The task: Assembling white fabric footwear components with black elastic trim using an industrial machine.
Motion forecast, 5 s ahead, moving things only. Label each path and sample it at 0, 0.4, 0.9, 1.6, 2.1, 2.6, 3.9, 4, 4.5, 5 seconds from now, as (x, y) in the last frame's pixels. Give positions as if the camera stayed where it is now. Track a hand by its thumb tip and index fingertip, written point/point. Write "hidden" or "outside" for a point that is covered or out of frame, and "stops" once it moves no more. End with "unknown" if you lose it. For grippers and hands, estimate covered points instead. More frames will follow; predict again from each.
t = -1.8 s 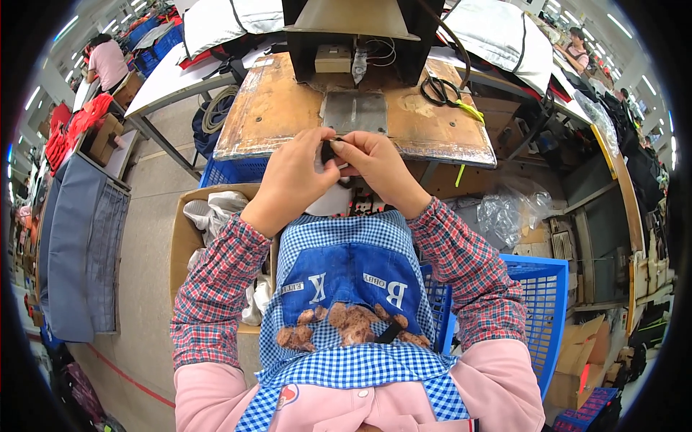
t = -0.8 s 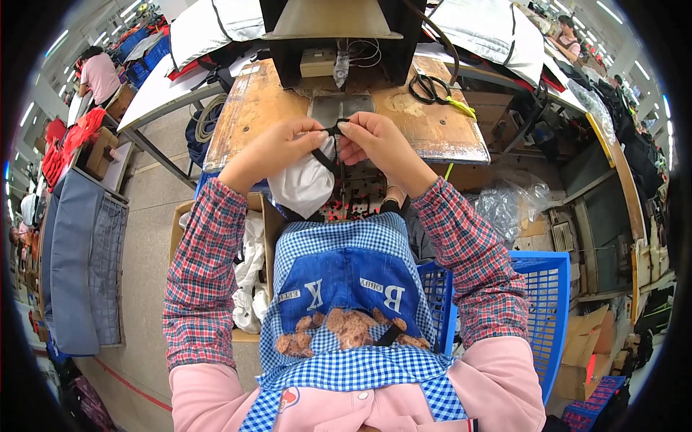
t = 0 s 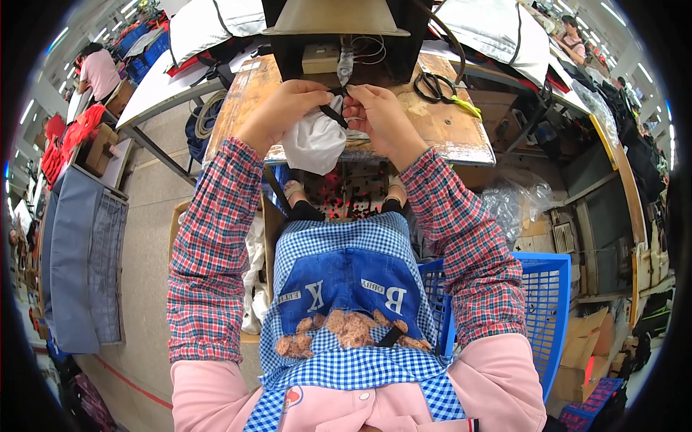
white fabric shoe cover with black elastic: (316, 138) (318, 139) (320, 139) (322, 138) (315, 145) (311, 162) (311, 140) (305, 151) (343, 203) (364, 230)
left hand: (331, 95)/(329, 95) (333, 94)/(332, 95) (332, 91)/(333, 94) (332, 92)/(335, 95) (324, 99)/(327, 102) (331, 119)/(329, 120) (326, 98)/(324, 101) (321, 107)/(318, 111) (341, 158)/(335, 166) (335, 207)/(345, 200)
right hand: (351, 87)/(347, 96) (351, 85)/(347, 94) (354, 83)/(349, 90) (357, 81)/(350, 90) (366, 93)/(360, 104) (351, 115)/(346, 115) (360, 89)/(353, 94) (361, 100)/(355, 106) (360, 180)/(355, 155) (388, 194)/(376, 181)

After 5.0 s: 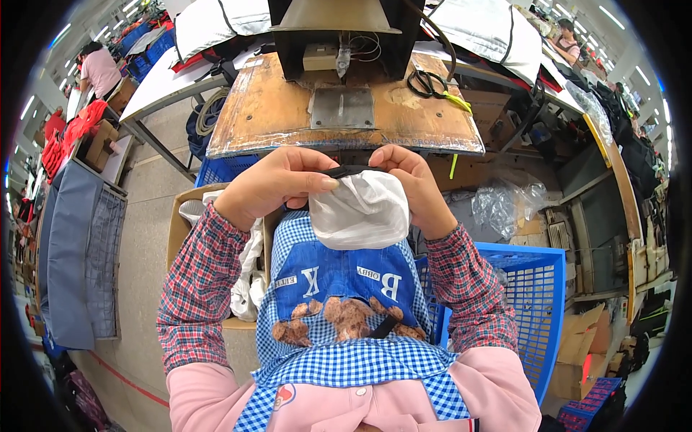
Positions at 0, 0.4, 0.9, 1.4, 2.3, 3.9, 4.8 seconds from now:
white fabric shoe cover with black elastic: (359, 207) (408, 230) hidden hidden hidden hidden hidden
white fabric shoe cover with black elastic: hidden hidden (201, 221) (200, 217) (285, 207) (328, 247) (306, 126)
left hand: (332, 183)/(341, 178) (307, 192)/(313, 182) (212, 252)/(208, 249) (218, 232)/(213, 237) (260, 205)/(270, 210) (332, 240)/(325, 224) (313, 99)/(319, 94)
right hand: (381, 175)/(371, 163) (434, 208)/(424, 199) (467, 259)/(468, 247) (444, 252)/(445, 241) (316, 238)/(307, 217) (345, 228)/(337, 213) (348, 95)/(347, 97)

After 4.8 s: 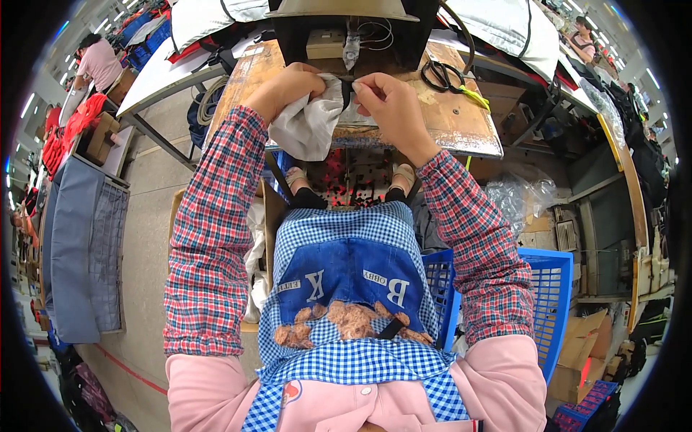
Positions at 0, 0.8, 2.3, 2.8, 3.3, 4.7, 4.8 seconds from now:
white fabric shoe cover with black elastic: (310, 121) (310, 110) (306, 148) (309, 166) (307, 211) (333, 116) (333, 116)
left hand: (318, 91)/(325, 85) (321, 79)/(323, 84) (315, 124)/(332, 111) (313, 168)/(313, 137) (319, 177)/(315, 179) (336, 74)/(341, 77) (335, 73)/(340, 76)
right hand: (357, 89)/(356, 90) (359, 77)/(356, 79) (347, 107)/(338, 112) (318, 158)/(315, 159) (339, 168)/(338, 175) (358, 75)/(355, 78) (359, 74)/(356, 78)

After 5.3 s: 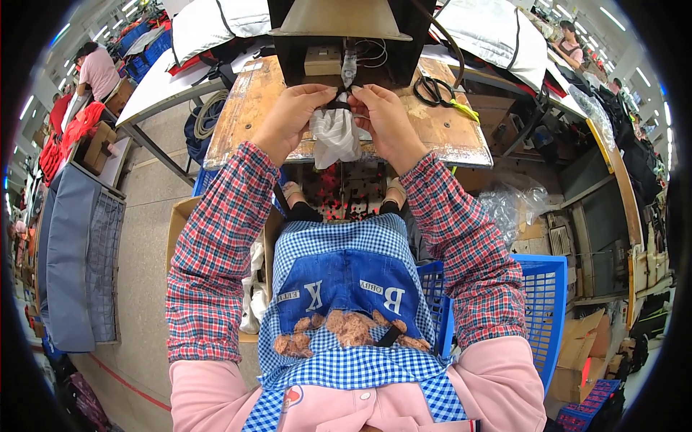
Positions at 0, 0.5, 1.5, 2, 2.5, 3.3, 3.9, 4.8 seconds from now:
white fabric shoe cover with black elastic: (334, 131) (336, 131) (316, 150) (324, 138) (328, 130) (388, 252) hidden hidden
left hand: (332, 89)/(336, 92) (330, 89)/(335, 91) (320, 106)/(328, 111) (327, 95)/(334, 100) (327, 87)/(336, 92) (343, 185)/(352, 180) (226, 245)/(227, 247) (237, 214)/(244, 212)
right hand: (357, 89)/(353, 95) (358, 88)/(354, 95) (350, 123)/(349, 127) (354, 100)/(348, 104) (356, 89)/(349, 93) (398, 225)/(386, 200) (447, 259)/(448, 248) (317, 247)/(317, 240)

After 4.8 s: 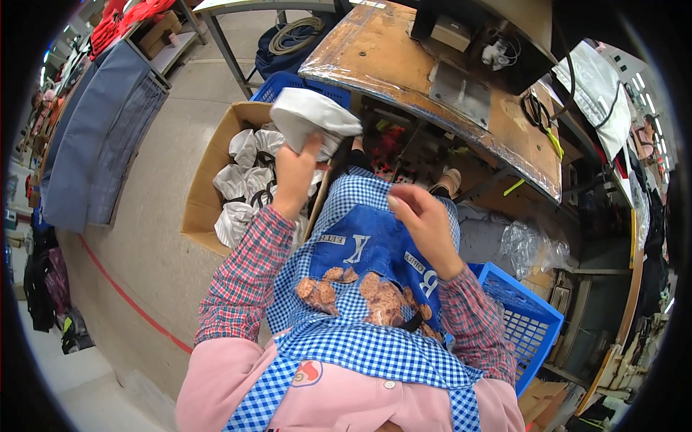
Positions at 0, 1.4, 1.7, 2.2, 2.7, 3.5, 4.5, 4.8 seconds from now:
white fabric shoe cover with black elastic: (311, 119) (369, 251) (389, 235) (416, 124) (428, 80) (427, 75) (419, 129) (440, 136)
left hand: (316, 134)/(321, 135) (404, 257)/(407, 234) (417, 237)/(416, 220) (437, 108)/(447, 111) (447, 63)/(443, 68) (447, 59)/(451, 64) (445, 104)/(462, 105) (453, 142)/(467, 109)
right hand: (393, 202)/(392, 195) (428, 239)/(413, 223) (445, 223)/(441, 208) (483, 126)/(482, 123) (490, 86)/(489, 85) (494, 79)/(488, 77) (481, 103)/(468, 104) (461, 116)/(449, 115)

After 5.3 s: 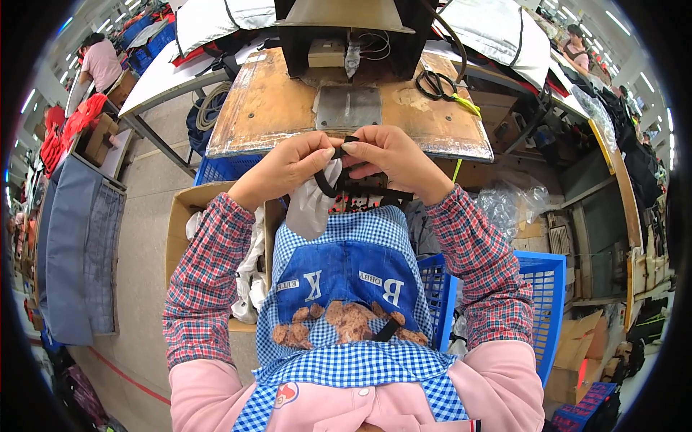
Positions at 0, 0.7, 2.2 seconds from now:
white fabric shoe cover with black elastic: (314, 197) (320, 137) (328, 126)
left hand: (334, 153)/(330, 162) (334, 94)/(336, 93) (335, 79)/(339, 81)
right hand: (349, 143)/(344, 151) (355, 88)/(352, 100) (361, 77)/(356, 86)

